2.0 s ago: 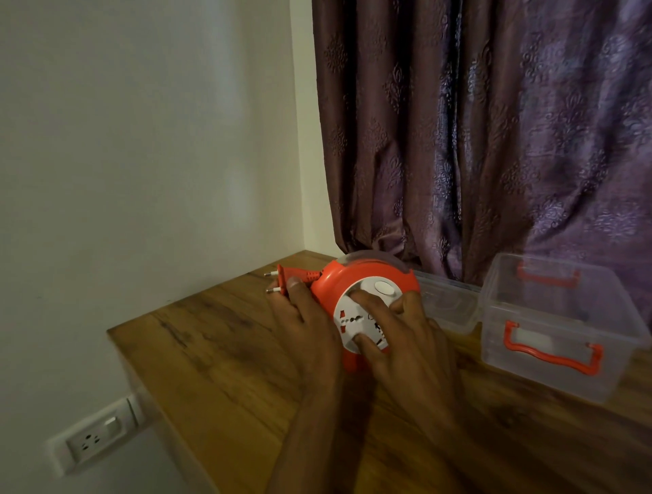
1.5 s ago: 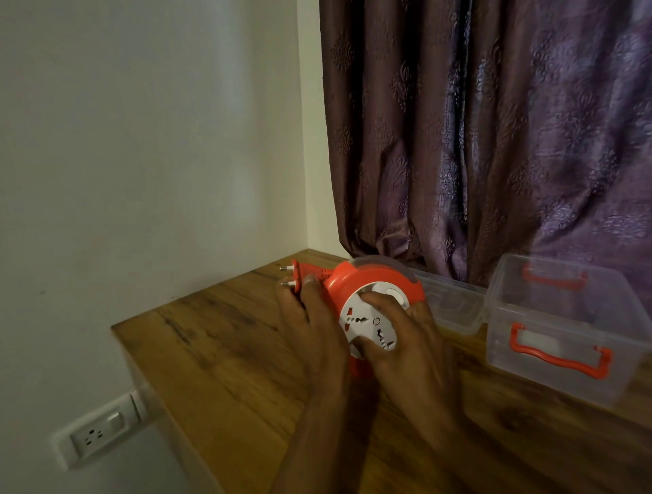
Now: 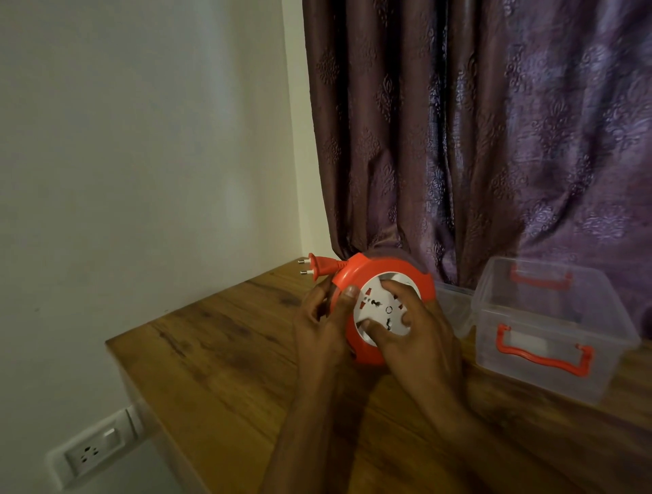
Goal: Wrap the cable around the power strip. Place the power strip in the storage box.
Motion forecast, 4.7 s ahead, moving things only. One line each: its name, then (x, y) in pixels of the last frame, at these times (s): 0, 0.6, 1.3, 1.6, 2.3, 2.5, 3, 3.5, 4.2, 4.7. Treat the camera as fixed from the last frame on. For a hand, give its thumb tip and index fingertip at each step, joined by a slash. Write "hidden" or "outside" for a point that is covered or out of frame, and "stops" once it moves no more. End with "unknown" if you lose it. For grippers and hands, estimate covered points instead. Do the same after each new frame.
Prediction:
round orange and white power strip reel: (383, 307) (331, 331) (310, 374) (307, 373) (305, 372) (305, 372) (305, 372) (305, 372) (305, 372) (307, 365)
clear plastic storage box with orange latches: (548, 326) (548, 326) (548, 326) (548, 326) (552, 331) (540, 337) (482, 423) (460, 433) (467, 443) (467, 443)
left hand: (353, 287)/(343, 275) (295, 310)/(297, 315) (274, 385)/(265, 368) (270, 383)/(264, 375) (536, 362)/(534, 310) (499, 353)/(523, 322) (427, 478)/(457, 435) outside/(433, 462) (250, 388)/(259, 390) (270, 382)/(273, 378)
right hand: (361, 324)/(385, 278) (368, 321)/(383, 296) (332, 357)/(356, 341) (345, 364)/(347, 348) (592, 297)/(580, 290) (595, 290)/(583, 283) (548, 332)/(535, 308) (525, 338)/(512, 315) (328, 315)/(343, 324) (336, 332)/(338, 334)

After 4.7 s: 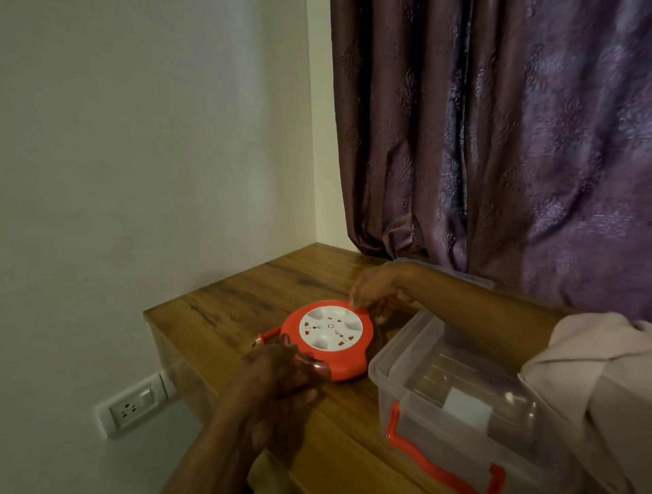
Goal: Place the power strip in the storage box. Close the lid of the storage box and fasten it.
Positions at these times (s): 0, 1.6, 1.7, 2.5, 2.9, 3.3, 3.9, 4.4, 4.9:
round orange and white power strip reel: (329, 336) (475, 381) stops
clear plastic storage box with orange latches: (471, 405) (456, 398) (453, 400) (444, 399) stops
clear plastic box lid: (448, 273) (448, 273) (448, 273) (448, 273) (448, 273) (436, 276) (421, 270) (446, 205) (513, 231)
left hand: (303, 345)/(304, 342) (586, 490)/(454, 423) (555, 432)/(431, 451) (503, 405)/(489, 375) (414, 283)/(417, 295) (418, 306)/(423, 286) (412, 279)/(417, 262) (405, 125)/(415, 128) (407, 333)/(413, 342)
right hand: (356, 308)/(357, 310) (510, 340)/(481, 325) (499, 341)/(472, 326) (498, 336)/(475, 321) (505, 263)/(497, 268) (495, 279)/(477, 268) (510, 266)/(498, 251) (542, 158)/(535, 163) (609, 203)/(591, 205)

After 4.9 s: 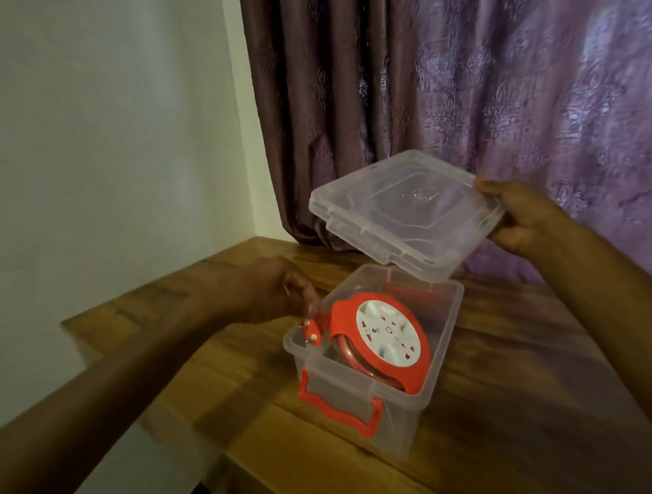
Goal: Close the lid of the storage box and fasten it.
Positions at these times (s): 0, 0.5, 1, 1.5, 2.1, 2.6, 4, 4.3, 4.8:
clear plastic storage box with orange latches: (375, 356) (375, 356) (375, 356) (375, 356) (375, 356) (375, 356) (360, 343) (347, 334) (271, 329)
clear plastic box lid: (407, 211) (396, 256) (396, 298) (381, 314) (375, 325) (370, 327) (358, 312) (339, 302) (270, 300)
left hand: (315, 305)/(321, 313) (314, 321)/(324, 322) (297, 285)/(309, 298) (307, 303)/(300, 316) (307, 315)/(299, 319) (361, 436)/(363, 351) (304, 332)/(315, 334) (253, 289)/(269, 301) (363, 350)/(349, 283)
right hand: (470, 183)/(462, 185) (446, 209)/(441, 213) (440, 237)/(439, 242) (434, 253)/(441, 260) (431, 269)/(430, 281) (432, 267)/(419, 269) (423, 266)/(417, 269) (408, 282)/(427, 291) (355, 280)/(363, 302)

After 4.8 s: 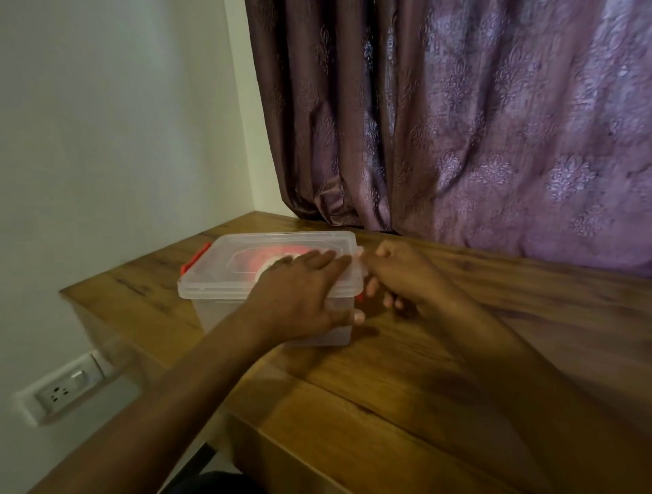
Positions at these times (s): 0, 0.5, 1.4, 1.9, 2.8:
clear plastic storage box with orange latches: (271, 299) (273, 299) (297, 281) (326, 232) (324, 218)
clear plastic box lid: (273, 262) (276, 261) (295, 246) (322, 210) (324, 200)
left hand: (365, 314)/(352, 250) (356, 311)/(348, 242) (304, 276)/(301, 247) (319, 242)/(308, 206) (316, 236)/(300, 189)
right hand: (358, 247)/(365, 270) (347, 250)/(348, 275) (360, 233)/(372, 227) (373, 206)/(373, 204) (361, 196)/(370, 191)

